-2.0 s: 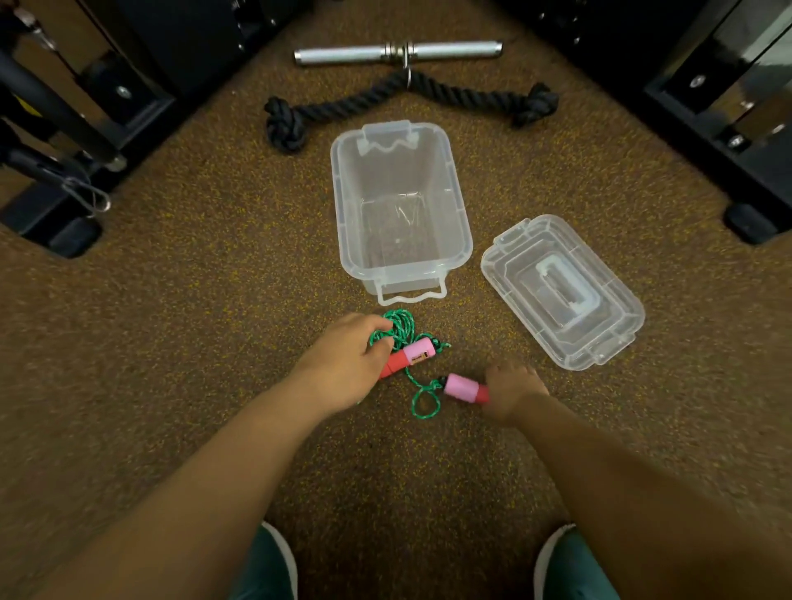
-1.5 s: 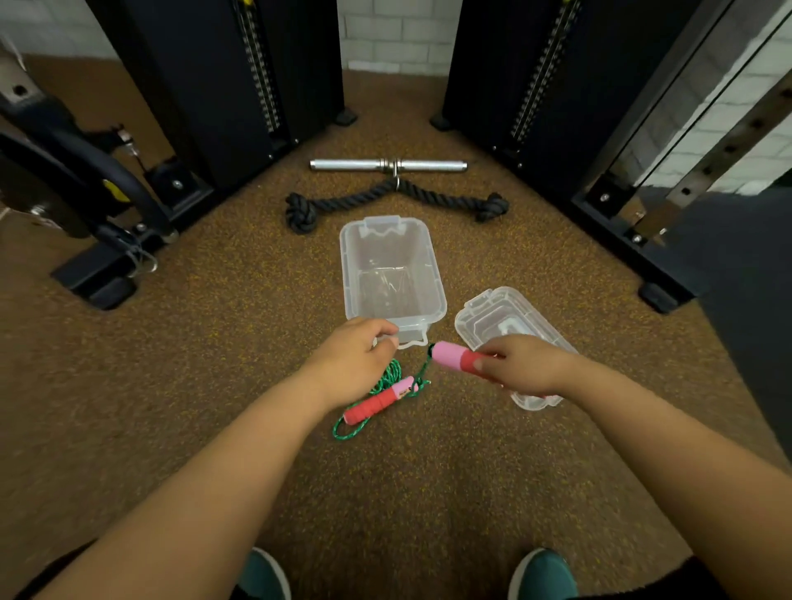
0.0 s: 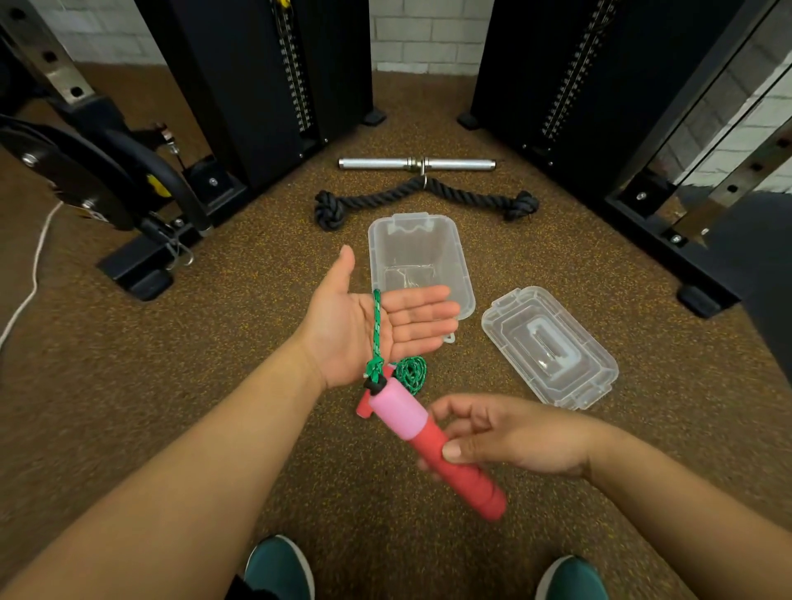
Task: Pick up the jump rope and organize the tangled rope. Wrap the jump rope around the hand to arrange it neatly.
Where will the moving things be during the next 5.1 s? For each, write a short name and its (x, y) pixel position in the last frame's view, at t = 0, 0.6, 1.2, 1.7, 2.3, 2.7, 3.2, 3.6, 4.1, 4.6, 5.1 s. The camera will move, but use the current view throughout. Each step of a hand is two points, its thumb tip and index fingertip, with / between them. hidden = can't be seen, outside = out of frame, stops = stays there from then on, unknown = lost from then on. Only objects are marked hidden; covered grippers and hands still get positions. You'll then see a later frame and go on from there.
green jump rope with red and pink handles: (396, 402) (394, 384) (396, 407) (417, 367) (401, 357) (426, 382) (422, 363) (390, 340) (415, 367) (407, 363) (396, 332)
left hand: (360, 248)/(450, 303) (419, 278)/(474, 304) (450, 330)/(478, 370) (426, 275)/(467, 282) (399, 266)/(450, 287) (465, 341)/(493, 368) (437, 288)/(468, 284) (379, 254)/(421, 250) (453, 322)/(472, 363) (444, 336)/(459, 351) (404, 261)/(432, 262)
right hand: (443, 453)/(417, 434) (450, 426)/(430, 380) (469, 336)/(457, 338) (461, 345)/(460, 368) (423, 364)/(437, 380) (480, 294)/(482, 293) (477, 304)/(466, 300) (433, 359)/(426, 355) (442, 313)/(459, 317) (473, 296)/(461, 294) (444, 347)/(425, 348)

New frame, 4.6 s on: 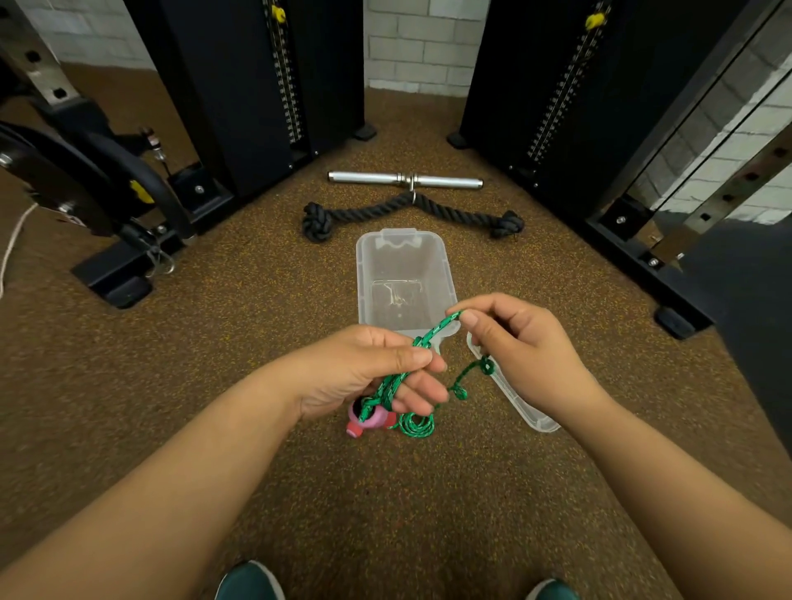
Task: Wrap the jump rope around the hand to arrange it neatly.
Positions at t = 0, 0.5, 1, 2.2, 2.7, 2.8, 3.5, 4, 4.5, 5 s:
green jump rope with red and pink handles: (394, 393) (388, 365) (389, 377) (370, 368) (370, 367) (369, 374) (402, 384) (389, 357) (395, 387) (390, 353)
left hand: (430, 358)/(445, 373) (392, 281)/(420, 283) (417, 326)/(447, 328) (348, 261)/(353, 284) (343, 260)/(347, 282) (371, 278)/(372, 301) (419, 312)/(459, 320) (394, 284)/(434, 289) (427, 347)/(445, 370) (383, 277)/(427, 272)
right hand: (460, 317)/(447, 315) (430, 367)/(411, 367) (417, 354)/(414, 376) (497, 329)/(490, 325) (502, 319)/(499, 322) (487, 331)/(476, 314) (439, 343)/(428, 356) (413, 344)/(410, 362) (461, 303)/(448, 320) (423, 354)/(420, 372)

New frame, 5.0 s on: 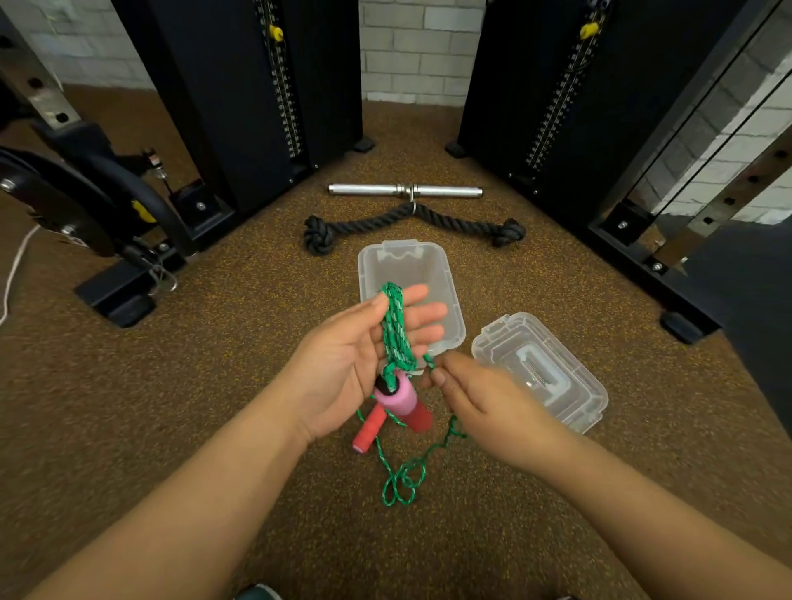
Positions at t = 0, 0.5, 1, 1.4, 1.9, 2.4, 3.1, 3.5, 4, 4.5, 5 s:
green jump rope with red and pink handles: (396, 374) (404, 401) (390, 391) (372, 382) (360, 374) (374, 391) (409, 383) (409, 377) (391, 410) (390, 362) (395, 387)
left hand: (388, 298)/(432, 291) (415, 323)/(454, 381) (389, 301)/(395, 325) (356, 280)/(366, 304) (327, 266)/(340, 286) (379, 296)/(384, 326) (418, 329)/(462, 335) (420, 331)/(447, 341) (432, 346)/(432, 383) (372, 287)/(423, 293) (414, 321)/(433, 352)
right hand: (430, 372)/(427, 391) (445, 336)/(440, 363) (456, 353)/(423, 374) (453, 371)/(450, 377) (478, 362)/(460, 361) (466, 379)/(471, 349) (436, 382)/(428, 391) (426, 376)/(429, 395) (460, 321)/(453, 357) (424, 377)/(423, 394) (416, 364)/(418, 381)

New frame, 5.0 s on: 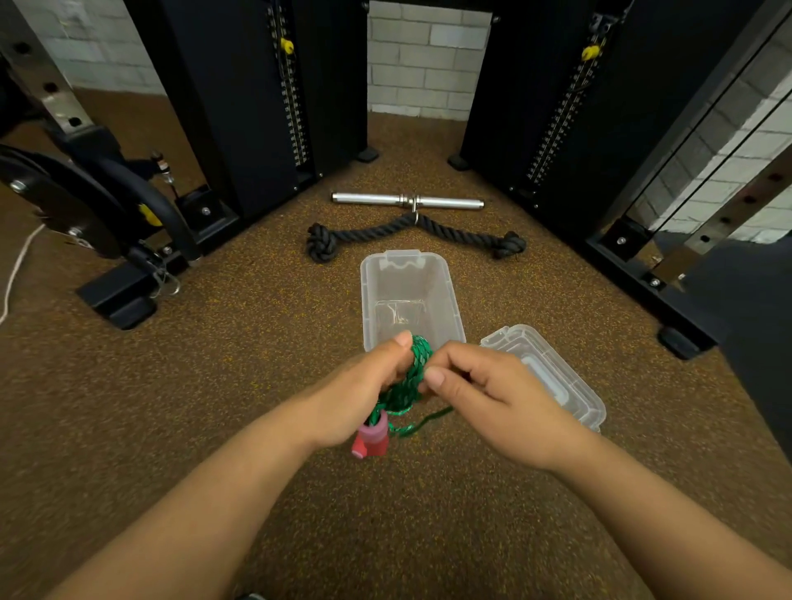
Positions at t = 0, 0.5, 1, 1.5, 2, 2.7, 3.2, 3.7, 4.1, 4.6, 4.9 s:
green jump rope with red and pink handles: (400, 396) (410, 425) (393, 406) (387, 365) (408, 390) (396, 389) (394, 356) (397, 417) (406, 407) (409, 399) (403, 407)
left hand: (421, 332)/(436, 362) (450, 382)/(467, 413) (423, 330)/(431, 363) (379, 299)/(413, 294) (434, 349)/(450, 381) (393, 299)/(409, 334) (383, 298)/(429, 309) (442, 369)/(457, 393) (426, 331)/(446, 357) (431, 356)/(439, 356) (424, 332)/(452, 349)
right hand: (421, 374)/(422, 391) (460, 342)/(456, 350) (467, 333)/(458, 358) (430, 391)/(429, 404) (458, 335)/(449, 358) (461, 345)/(441, 362) (393, 424)/(418, 434) (463, 326)/(467, 365) (422, 383)/(413, 389) (422, 388)/(403, 376) (418, 397)/(407, 394)

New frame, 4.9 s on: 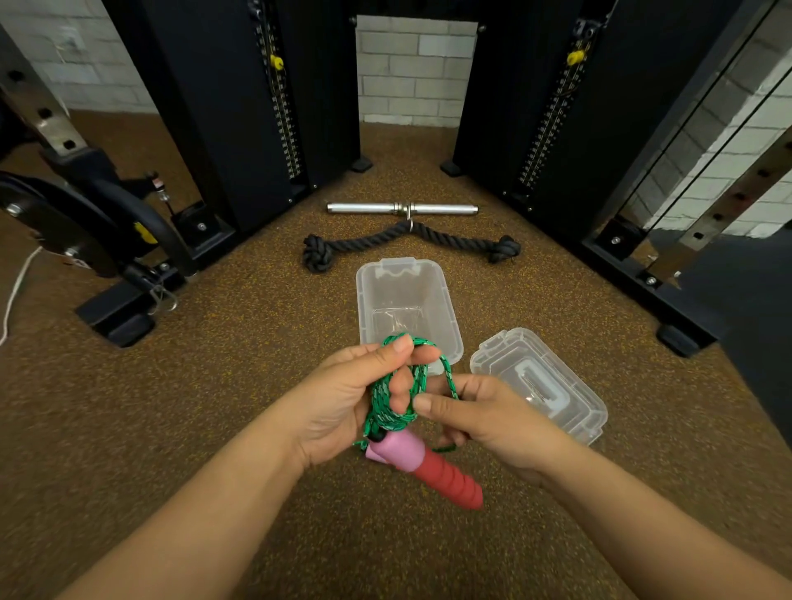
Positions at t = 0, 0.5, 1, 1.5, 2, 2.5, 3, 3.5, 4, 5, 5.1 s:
green jump rope with red and pink handles: (396, 418) (374, 376) (402, 381) (406, 424) (390, 391) (378, 354) (404, 404) (390, 387) (374, 370) (431, 364) (437, 362)
left hand: (413, 343)/(443, 358) (344, 288)/(398, 304) (387, 324)/(427, 366) (439, 393)/(451, 415) (382, 309)/(395, 329) (334, 317)/(403, 345) (427, 367)/(431, 408) (375, 305)/(394, 334) (361, 300)/(382, 314) (421, 353)/(430, 337) (427, 351)/(437, 329)
right hand: (411, 407)/(400, 404) (421, 408)/(426, 421) (411, 419)/(395, 409) (455, 370)/(443, 354) (441, 372)/(426, 394) (408, 430)/(376, 392) (436, 365)/(427, 365) (445, 358)/(434, 371) (407, 404)/(403, 393) (437, 355)/(431, 338) (445, 349)/(438, 329)

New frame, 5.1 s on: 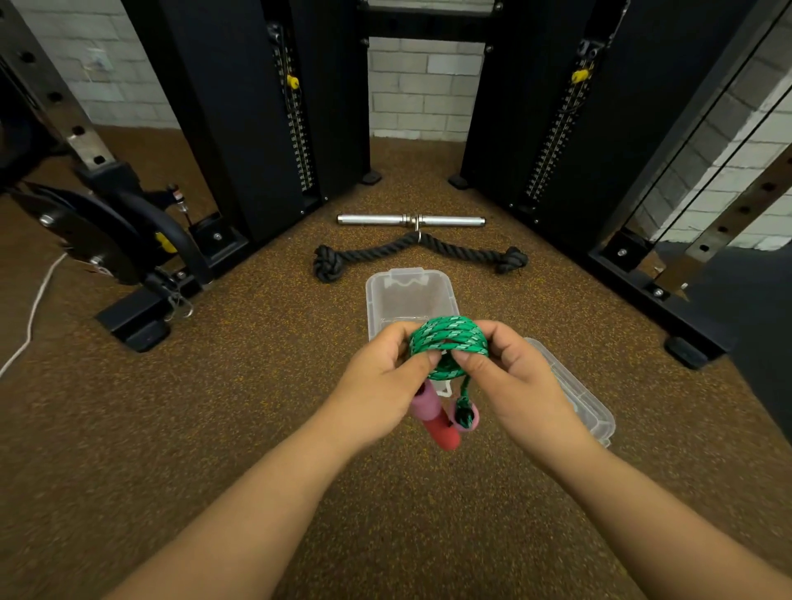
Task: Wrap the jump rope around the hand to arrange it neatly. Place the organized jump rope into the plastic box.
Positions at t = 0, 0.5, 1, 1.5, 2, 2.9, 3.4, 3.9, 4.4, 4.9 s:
green jump rope with red and pink handles: (445, 366) (484, 363) (424, 353) (410, 335) (425, 281) (420, 337) (423, 340) (423, 335) (429, 335) (441, 337)
left hand: (436, 355)/(446, 335) (465, 321)/(477, 304) (402, 300)/(413, 290) (402, 289)/(407, 287) (424, 248)/(430, 247) (415, 314)/(414, 319) (424, 323)/(417, 327) (409, 337)/(404, 344) (420, 334)/(416, 330) (530, 389)/(539, 370)
right hand: (454, 354)/(447, 334) (475, 409)/(464, 345) (446, 440)/(433, 385) (412, 374)/(404, 362) (415, 328)/(422, 311) (419, 348)/(424, 353) (423, 354)/(442, 339) (421, 367)/(431, 339) (453, 332)/(439, 319) (556, 428)/(548, 407)

